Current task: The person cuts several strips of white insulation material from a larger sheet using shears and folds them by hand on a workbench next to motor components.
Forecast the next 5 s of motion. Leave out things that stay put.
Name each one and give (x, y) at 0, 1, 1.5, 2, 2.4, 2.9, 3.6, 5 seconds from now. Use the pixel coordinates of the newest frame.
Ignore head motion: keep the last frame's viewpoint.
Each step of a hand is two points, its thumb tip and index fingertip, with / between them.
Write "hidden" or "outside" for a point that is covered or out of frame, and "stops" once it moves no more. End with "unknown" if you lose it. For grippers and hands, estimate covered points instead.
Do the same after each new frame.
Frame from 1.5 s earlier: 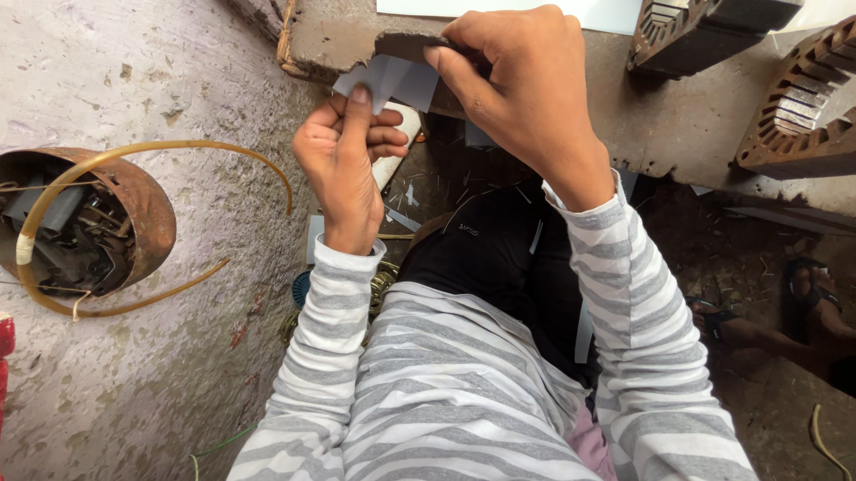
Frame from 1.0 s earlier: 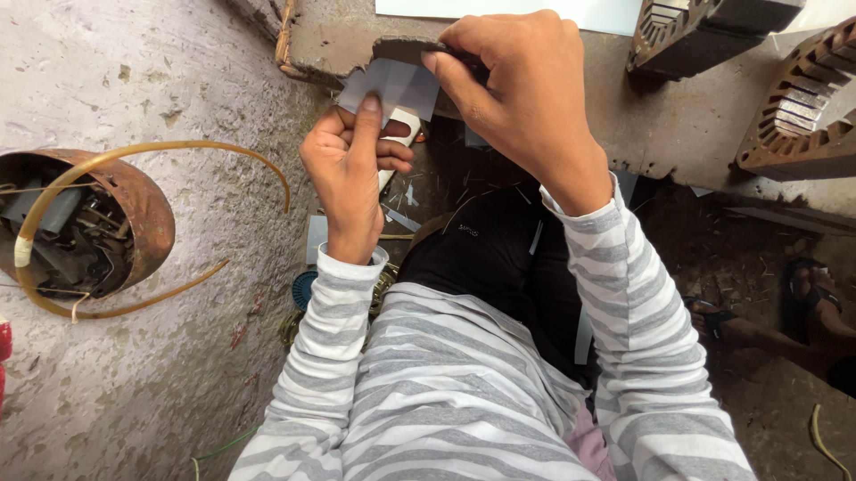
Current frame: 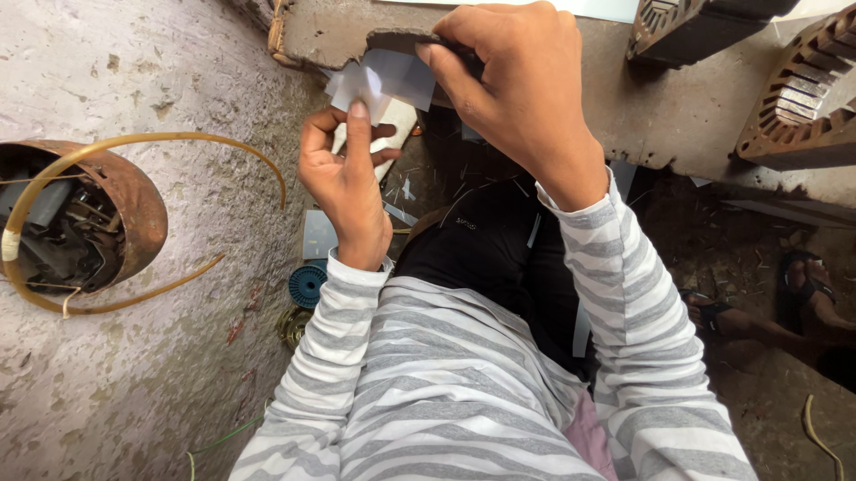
white insulation strip: hidden hidden hidden hidden hidden (389, 119) (391, 126) (480, 203)
worn brown workbench mat: (535, 69) (534, 70) (565, 73) (569, 73) (572, 73) (564, 72) (564, 82) (541, 86)
translucent insulation offcut: (377, 83) (388, 85) (356, 75) (360, 46) (361, 69) hidden hidden (386, 129)
left hand: (356, 107)/(354, 114) (404, 123)/(391, 105) (318, 108)/(291, 36) (345, 89)/(342, 59) (369, 99)/(345, 60) (363, 127)/(379, 139) (375, 131)/(385, 140) (464, 268)/(466, 268)
right hand: (434, 48)/(446, 50) (428, 73)/(436, 54) (406, 64)/(415, 34) unknown

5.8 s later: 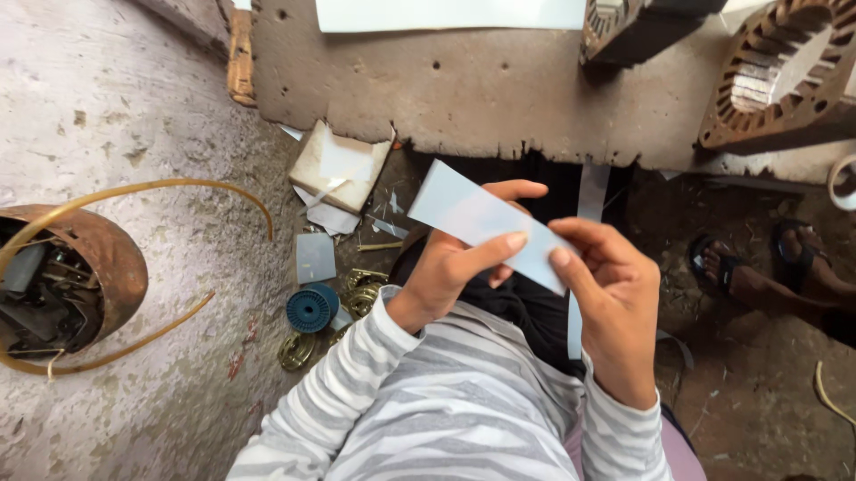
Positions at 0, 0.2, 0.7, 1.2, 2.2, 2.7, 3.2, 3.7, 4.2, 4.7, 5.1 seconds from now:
large metal shears: hidden outside outside outside outside outside outside (620, 297) (544, 281) (545, 288) (541, 290)
white insulation strip: (490, 224) (498, 201) (584, 200) (572, 185) outside (737, 109) (606, 155) (511, 189) (478, 210) (488, 213) (479, 211)
left hand: (511, 234)/(529, 200) (529, 208)/(542, 185) (506, 187)/(506, 139) (492, 179)/(479, 128) (800, 31)/(832, 20) unknown
right hand: (556, 252)/(558, 225) (606, 219)/(594, 198) (653, 220)/(660, 192) (662, 210)/(676, 172) outside outside (808, 225)/(827, 212) (579, 366)/(557, 337) (525, 365)/(514, 346) (513, 357)/(519, 354) (509, 340)/(515, 355)

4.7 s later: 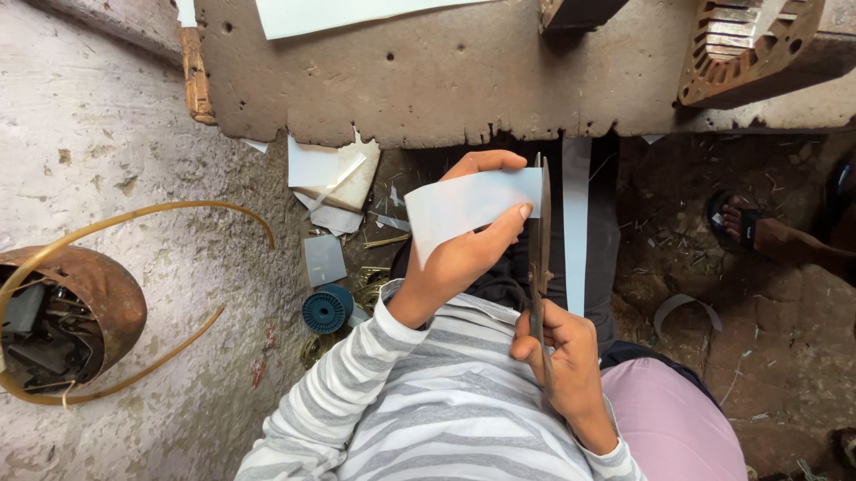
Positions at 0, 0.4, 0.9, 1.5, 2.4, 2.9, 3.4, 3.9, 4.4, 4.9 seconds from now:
large metal shears: (539, 274) (538, 276) (542, 279) (492, 235) (474, 199) (472, 193) (470, 192) (466, 187) (439, 133) (389, 49)
white insulation strip: (468, 204) (461, 203) (447, 186) (424, 151) (406, 116) (407, 108) (407, 105) (363, 117) (333, 199) (349, 232)
left hand: (525, 209)/(522, 165) (520, 207)/(516, 164) (489, 177)/(481, 142) (459, 161)/(453, 109) (436, 129)/(429, 78) (435, 127)/(424, 79) (435, 122)/(424, 77) (416, 112)/(408, 72) (359, 219)/(363, 211) (356, 235)/(375, 249)
right hand: (514, 347)/(524, 342) (513, 330)/(521, 344) (523, 353)/(522, 334) (474, 314)/(490, 291) (462, 285)/(486, 272) (461, 281)/(487, 271) (460, 277)/(493, 276) (456, 263)/(484, 274) (411, 204)/(493, 162) (414, 138)/(457, 82)

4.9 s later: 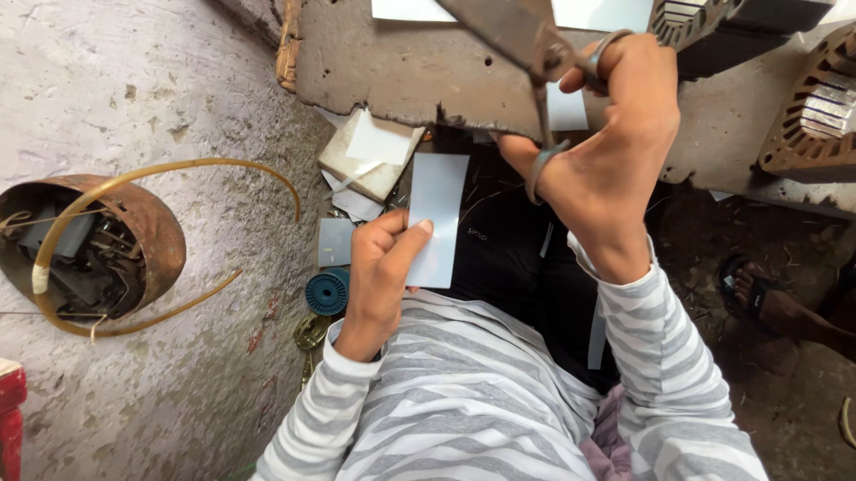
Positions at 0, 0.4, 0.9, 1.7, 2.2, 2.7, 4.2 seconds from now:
large metal shears: (542, 56) (553, 57) (724, 220) (646, 249) (629, 251) (610, 251) (561, 267)
white insulation strip: (436, 219) (452, 163) (466, 158) stops
small white insulation square: (566, 107) (566, 107) (566, 107) (569, 122) (554, 144) (570, 155) (567, 159)
left hand: (425, 224)/(438, 242) (439, 141)/(444, 150) (533, 233)/(539, 219) (568, 159)/(554, 97) (559, 181)/(554, 143) (557, 146)/(590, 106) (568, 175)/(574, 127)
right hand: (508, 142)/(579, 100) (489, 141)/(579, 100) (608, 226)/(658, 231) (576, 272)/(608, 269) (567, 272)/(597, 269) (564, 296)/(591, 291) (537, 336)/(538, 316)

